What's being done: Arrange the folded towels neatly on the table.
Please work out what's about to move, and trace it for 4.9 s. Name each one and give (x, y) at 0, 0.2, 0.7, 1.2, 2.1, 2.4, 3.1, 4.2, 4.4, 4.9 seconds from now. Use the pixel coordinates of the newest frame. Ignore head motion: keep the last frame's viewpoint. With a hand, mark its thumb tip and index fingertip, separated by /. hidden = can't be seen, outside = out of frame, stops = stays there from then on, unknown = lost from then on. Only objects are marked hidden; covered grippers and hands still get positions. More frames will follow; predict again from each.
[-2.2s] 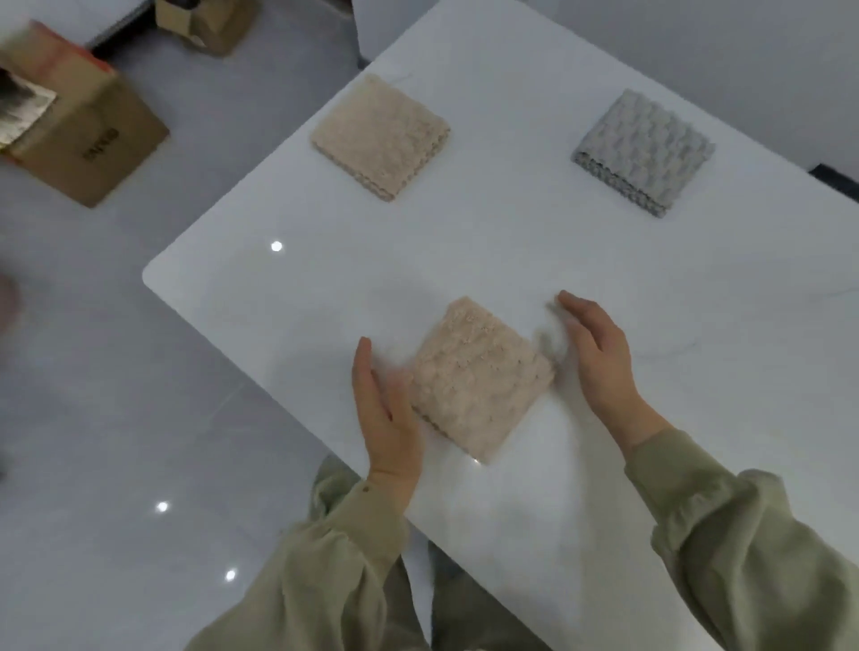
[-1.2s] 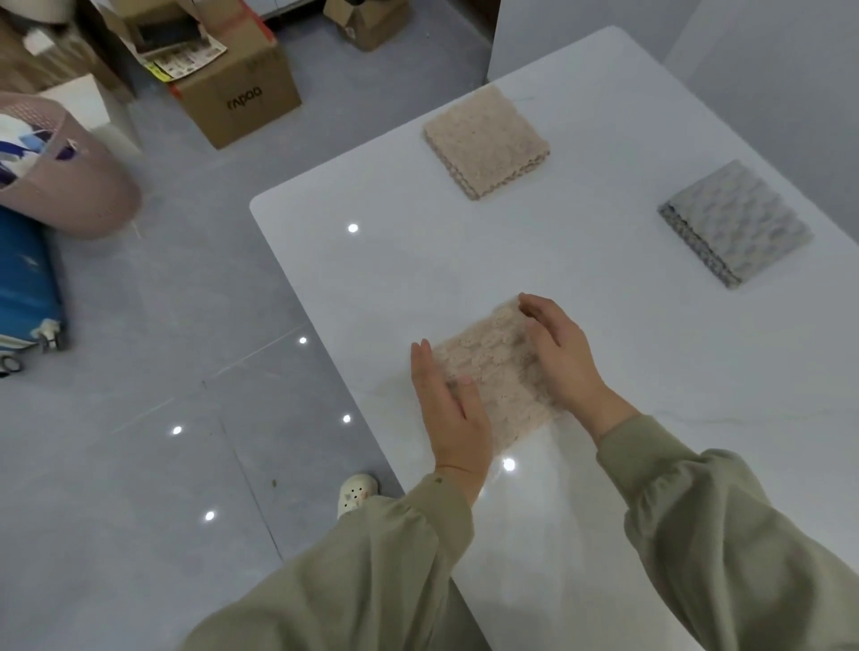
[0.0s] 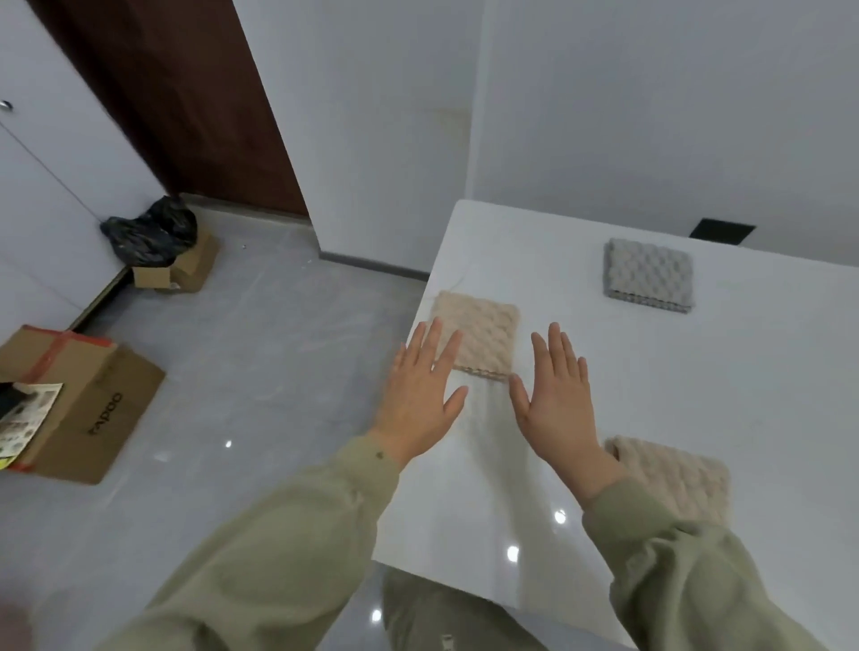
folded beige towel: (475, 334) (475, 334) (475, 336) (471, 332) (464, 320) (464, 320) (464, 320) (470, 325) (475, 320) (475, 320)
left hand: (464, 381)/(453, 326) (432, 347)/(414, 319) (440, 302)/(438, 289) (442, 304)/(438, 286) (414, 301)/(430, 267) (368, 288)/(395, 255) (460, 295)/(489, 285) (490, 307)/(518, 305) (497, 295)/(531, 291) (528, 231)/(566, 221)
right hand: (513, 372)/(536, 337) (505, 352)/(522, 331) (511, 318)/(525, 304) (503, 315)/(520, 301) (440, 304)/(473, 294) (401, 302)/(442, 301) (462, 347)/(497, 362) (478, 347)/(504, 369) (491, 335)/(520, 353) (530, 247)/(561, 259)

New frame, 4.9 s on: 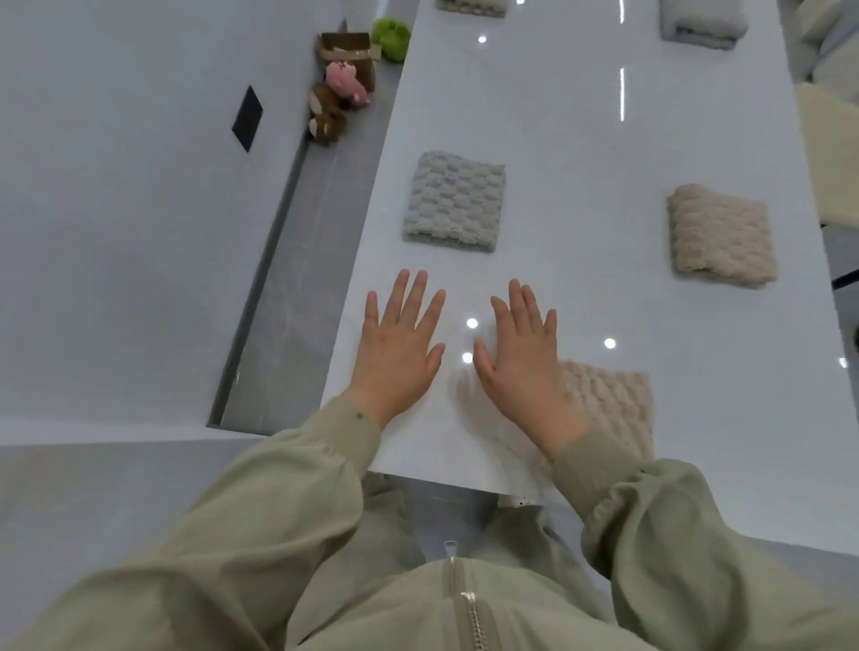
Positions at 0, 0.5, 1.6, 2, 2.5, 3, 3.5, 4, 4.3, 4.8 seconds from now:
folded gray towel: (455, 200) (455, 200) (450, 191) (452, 192) (444, 177) (444, 177) (444, 177) (444, 177) (444, 177) (450, 183)
left hand: (439, 338)/(435, 283) (412, 296)/(412, 248) (421, 159)/(414, 147) (420, 160)/(413, 146) (428, 172)/(424, 140) (438, 219)/(473, 181) (506, 262)/(552, 237) (491, 178)/(535, 171) (467, 131)/(496, 133) (473, 150)/(498, 156)
right hand: (480, 337)/(496, 297) (456, 294)/(489, 264) (487, 161)/(496, 162) (491, 164)/(502, 158) (489, 166)/(506, 159) (467, 242)/(515, 236) (523, 291)/(573, 299) (475, 223)/(512, 243) (453, 204)/(470, 234) (460, 210)/(483, 227)

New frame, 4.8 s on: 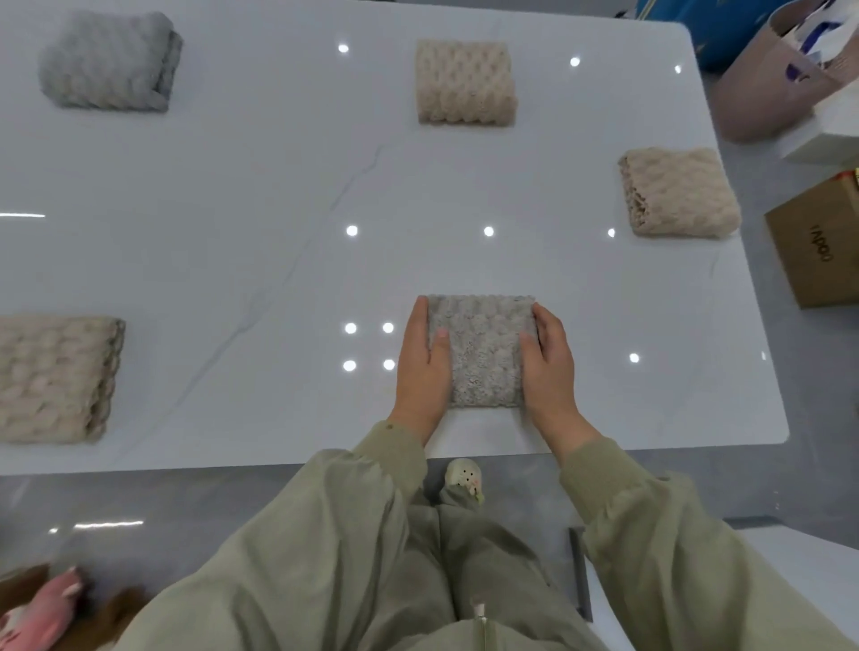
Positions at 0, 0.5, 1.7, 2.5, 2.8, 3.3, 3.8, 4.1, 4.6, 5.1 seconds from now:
folded beige towel: (54, 378) (54, 378) (54, 378) (54, 378) (53, 376) (51, 357) (47, 358) (39, 359) (20, 359) outside
left hand: (439, 326)/(422, 298) (443, 330)/(424, 297) (388, 363)/(373, 303) outside outside outside outside outside outside (8, 274)/(57, 257)
right hand: (523, 331)/(532, 304) (520, 327)/(529, 300) (438, 345)/(458, 294) (86, 365)/(139, 329) (57, 388)/(110, 345) (61, 362)/(102, 322) (68, 331)/(105, 300) (58, 325)/(95, 294) (66, 326)/(113, 292) (87, 404)/(142, 399)

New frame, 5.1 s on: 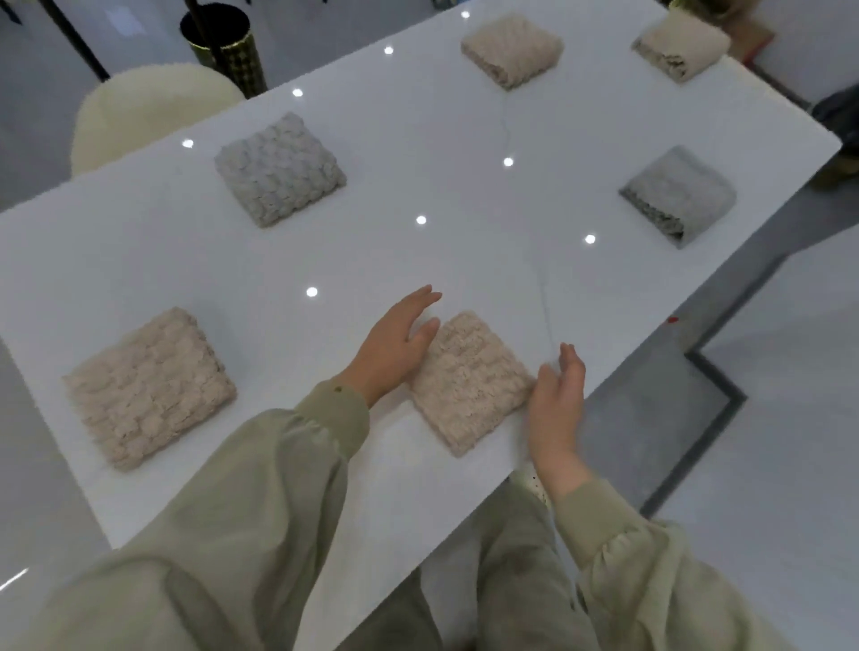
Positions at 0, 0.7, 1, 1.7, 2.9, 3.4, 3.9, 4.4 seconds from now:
left hand: (435, 317)/(442, 291) (464, 315)/(475, 300) (466, 318)/(478, 301) (485, 369)/(507, 318) (181, 316)/(235, 255) (117, 317)/(161, 293) (121, 336)/(164, 308) (129, 350)/(170, 312)
right hand: (549, 365)/(566, 343) (509, 385)/(547, 378) (512, 386)/(550, 382) (518, 409)/(568, 395) (229, 368)/(303, 365) (170, 402)/(219, 401) (172, 402)/(220, 402) (163, 402)/(211, 393)

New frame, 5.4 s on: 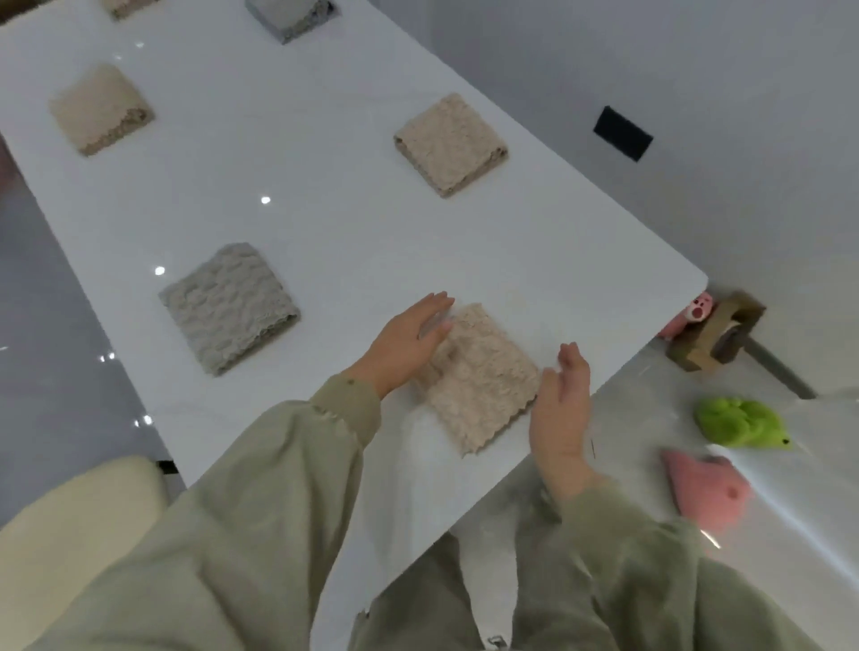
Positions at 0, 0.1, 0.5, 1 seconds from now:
left hand: (451, 318)/(454, 297) (457, 319)/(463, 300) (471, 307)/(479, 289) (474, 306)/(483, 290)
right hand: (549, 370)/(567, 345) (538, 387)/(563, 364) (517, 375)/(553, 358) (516, 369)/(553, 355)

